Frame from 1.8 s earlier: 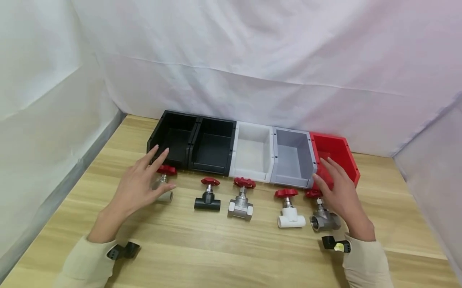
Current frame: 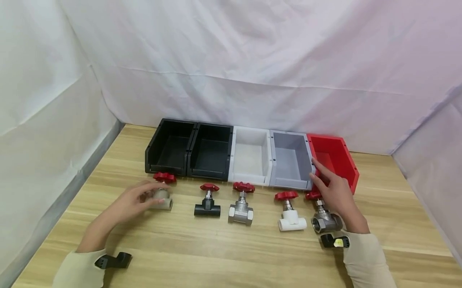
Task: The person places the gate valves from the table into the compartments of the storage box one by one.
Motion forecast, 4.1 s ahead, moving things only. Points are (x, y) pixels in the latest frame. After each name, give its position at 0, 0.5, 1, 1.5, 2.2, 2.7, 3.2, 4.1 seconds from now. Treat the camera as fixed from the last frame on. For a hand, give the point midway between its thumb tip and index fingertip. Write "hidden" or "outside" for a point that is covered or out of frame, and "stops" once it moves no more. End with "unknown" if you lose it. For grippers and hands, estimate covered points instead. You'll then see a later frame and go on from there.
beige plastic gate valve with red handwheel: (162, 194) (162, 195) (161, 194) (160, 194) (161, 194) (161, 193) (160, 189) (164, 171)
left hand: (163, 194) (170, 203) (169, 204) (168, 203) (168, 203) (168, 201) (166, 197) (171, 180)

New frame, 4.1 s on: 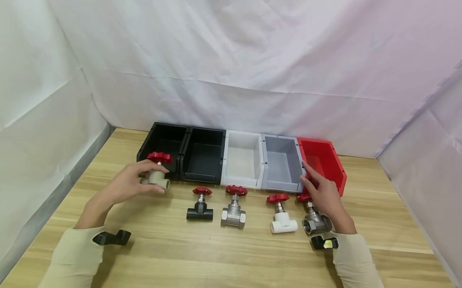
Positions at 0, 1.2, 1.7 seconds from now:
beige plastic gate valve with red handwheel: (157, 174) (162, 156) (163, 152)
left hand: (163, 183) (168, 166) (169, 160)

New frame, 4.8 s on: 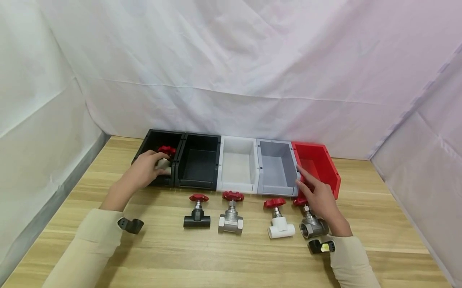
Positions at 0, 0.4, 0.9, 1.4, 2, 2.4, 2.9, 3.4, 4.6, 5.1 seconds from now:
black plastic gate valve with red handwheel: (197, 212) (197, 212) (197, 212) (197, 212) (198, 212) (199, 213) (200, 213) (200, 213) (197, 208) (194, 202)
left hand: (166, 165) (169, 172) (187, 198) (201, 212) (205, 217) (206, 219) (208, 223) (208, 225) (206, 219) (203, 212)

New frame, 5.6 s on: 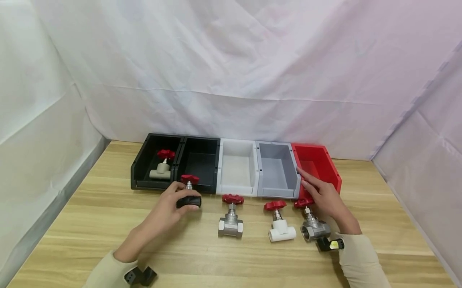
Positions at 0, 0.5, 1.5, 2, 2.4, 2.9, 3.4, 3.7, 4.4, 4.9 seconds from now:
black plastic gate valve with red handwheel: (189, 194) (187, 181) (192, 176) (194, 178) (194, 175) (195, 175) (196, 175) (195, 176) (201, 169) (201, 166)
left hand: (198, 203) (196, 191) (200, 186) (202, 187) (202, 185) (202, 185) (203, 185) (202, 185) (207, 178) (209, 174)

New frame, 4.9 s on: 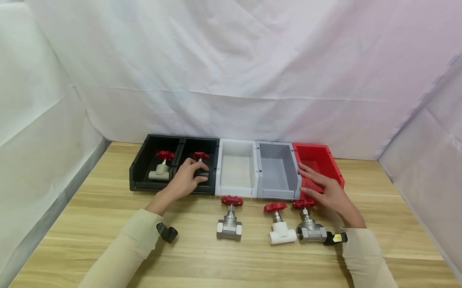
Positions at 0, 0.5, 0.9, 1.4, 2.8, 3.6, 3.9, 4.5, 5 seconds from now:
left hand: (207, 175) (208, 176) (206, 178) (204, 177) (211, 184) (225, 212) (231, 221) (238, 228) (238, 232)

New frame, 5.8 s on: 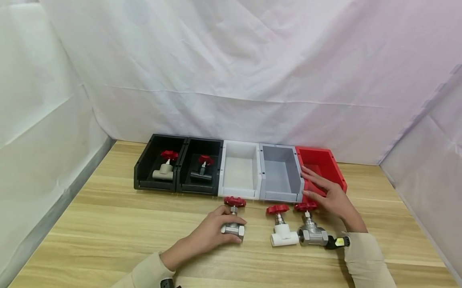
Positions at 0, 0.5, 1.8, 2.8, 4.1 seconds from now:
silver metal gate valve with red handwheel: (233, 221) (233, 221) (235, 221) (243, 199) (245, 174)
left hand: (244, 235) (243, 235) (246, 236) (252, 213) (254, 187)

